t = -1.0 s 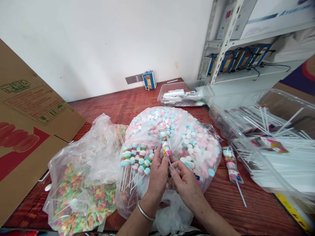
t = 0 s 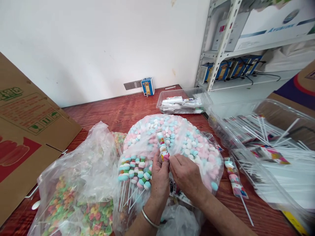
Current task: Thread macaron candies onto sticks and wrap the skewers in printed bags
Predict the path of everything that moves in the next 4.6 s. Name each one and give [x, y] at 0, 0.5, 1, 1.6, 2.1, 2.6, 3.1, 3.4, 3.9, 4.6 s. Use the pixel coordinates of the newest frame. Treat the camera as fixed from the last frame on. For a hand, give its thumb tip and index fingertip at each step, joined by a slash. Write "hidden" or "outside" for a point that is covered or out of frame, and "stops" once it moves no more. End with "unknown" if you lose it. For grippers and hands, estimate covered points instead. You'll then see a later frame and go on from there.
macaron skewer in printed wrapper: [163, 148] [167, 148] [178, 153] [172, 153] [170, 151] [170, 150] [173, 151] [174, 151] [178, 149] [171, 145]
left hand: [168, 156]/[161, 147] [170, 155]/[165, 149] [174, 164]/[173, 156] [172, 152]/[171, 152] [177, 163]/[171, 150] [175, 156]/[172, 149] [176, 155]/[168, 147] [177, 157]/[170, 147] [178, 157]/[172, 147] [179, 158]/[173, 146]
right hand: [170, 160]/[170, 166] [171, 160]/[170, 162] [177, 164]/[177, 165] [179, 167]/[178, 162] [177, 162]/[175, 162] [177, 161]/[175, 166] [178, 164]/[175, 168] [179, 162]/[177, 157] [180, 159]/[178, 164] [180, 163]/[178, 170]

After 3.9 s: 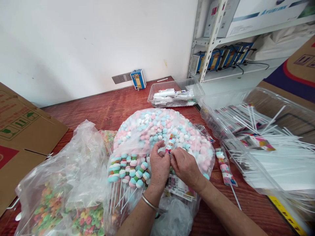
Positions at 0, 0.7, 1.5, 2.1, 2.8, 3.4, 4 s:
macaron skewer in printed wrapper: [170, 145] [162, 141] [152, 151] [155, 149] [160, 148] [156, 150] [158, 148]
left hand: [170, 152]/[163, 142] [170, 154]/[164, 142] [160, 148]/[161, 148] [167, 157]/[176, 157] [166, 160]/[171, 162] [166, 160]/[170, 160] [168, 163]/[171, 166]
right hand: [172, 154]/[170, 159] [172, 159]/[170, 166] [167, 174]/[168, 183] [167, 167]/[161, 170] stops

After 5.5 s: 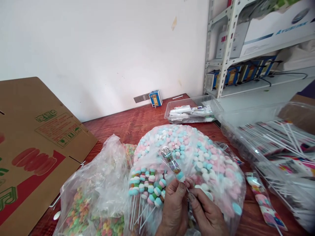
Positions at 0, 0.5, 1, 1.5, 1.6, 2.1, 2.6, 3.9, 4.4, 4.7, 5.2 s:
macaron skewer in printed wrapper: [174, 166] [174, 165] [178, 171] [183, 172] [182, 173] [174, 165] [208, 194] [196, 183] [226, 205] [225, 200] [223, 197]
gold twist tie: hidden hidden hidden hidden hidden hidden hidden hidden hidden [211, 206] [208, 198]
left hand: [185, 181]/[188, 182] [186, 181]/[188, 181] [189, 187]/[191, 188] [191, 186]/[192, 187] [191, 189]/[193, 187] [186, 186]/[181, 182] [221, 225]/[217, 223] [203, 204]/[201, 205] [201, 205]/[208, 211] [205, 204]/[209, 198] [203, 203]/[207, 198]
right hand: [189, 198]/[184, 196] [187, 185]/[185, 189] [191, 187]/[193, 198] [192, 188]/[194, 198] [192, 191]/[196, 202] [217, 219]/[220, 233] [257, 213]/[251, 213] [283, 230]/[282, 232] [223, 215]/[225, 226] [217, 219]/[219, 231] [217, 217]/[219, 230]

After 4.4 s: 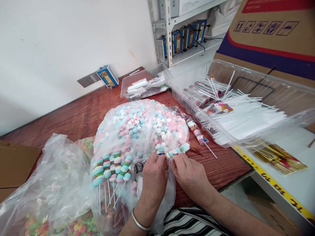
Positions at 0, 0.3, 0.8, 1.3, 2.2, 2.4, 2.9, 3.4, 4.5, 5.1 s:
macaron skewer in printed wrapper: [176, 151] [174, 148] [173, 147] [171, 142] [165, 139] [164, 139] [156, 185] [159, 184] hidden hidden
clear printed wrapper bag: hidden hidden hidden hidden hidden hidden hidden hidden [154, 167] [144, 161]
left hand: [161, 160]/[166, 162] [162, 158]/[164, 153] [160, 158]/[163, 153] [166, 156]/[165, 156] [164, 154]/[162, 154] [163, 155]/[161, 155] [156, 160]/[160, 159] [139, 184]/[176, 184] outside [149, 160]/[150, 152]
right hand: [174, 159]/[175, 166] [169, 164]/[172, 171] [169, 163]/[172, 171] [171, 157]/[171, 161] [167, 155]/[164, 159] [166, 156]/[165, 162] [167, 163]/[171, 168] [170, 166]/[173, 174] [160, 158]/[160, 155] [158, 153]/[155, 155]

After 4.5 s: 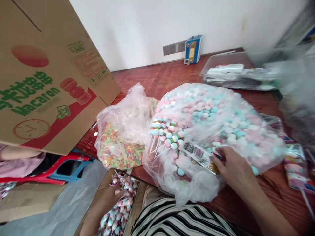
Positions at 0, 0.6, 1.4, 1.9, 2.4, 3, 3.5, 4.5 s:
clear printed wrapper bag: [199, 156] [212, 145] [208, 150] [204, 147] [200, 148] [202, 149] [198, 148] [129, 137]
left hand: [129, 189]/[119, 196] [223, 148]/[221, 142] [207, 141]/[200, 142] [201, 139]/[195, 142] [203, 140]/[197, 142] [207, 146]/[203, 141] [199, 141]/[198, 144] [125, 131]/[126, 134]
right hand: [214, 155]/[215, 152] [240, 150]/[230, 149] [231, 148]/[231, 167] [218, 153]/[212, 154] [218, 152]/[208, 159] [220, 153]/[207, 153] [210, 157]/[205, 152] [153, 142]/[155, 147]

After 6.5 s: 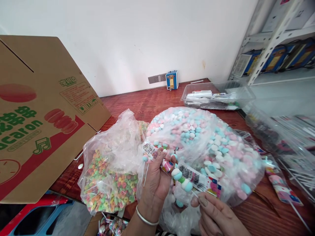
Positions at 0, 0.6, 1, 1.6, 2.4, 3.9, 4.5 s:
clear printed wrapper bag: [157, 157] [162, 155] [165, 154] [175, 152] [172, 154] [174, 150] [175, 149]
pastel macaron candy skewer: [182, 180] [181, 176] [182, 171] [186, 166] [183, 165] stops
left hand: [164, 152]/[161, 149] [165, 149]/[169, 153] [169, 150]/[174, 155] [179, 154]/[185, 155] [176, 149]/[180, 153] [180, 146]/[183, 154] [176, 144]/[180, 149]
right hand: [200, 197]/[190, 206] [200, 189]/[193, 195] [196, 192]/[193, 187] [198, 182]/[197, 192] [200, 185]/[195, 179] [199, 178]/[197, 191] [197, 184]/[193, 196]

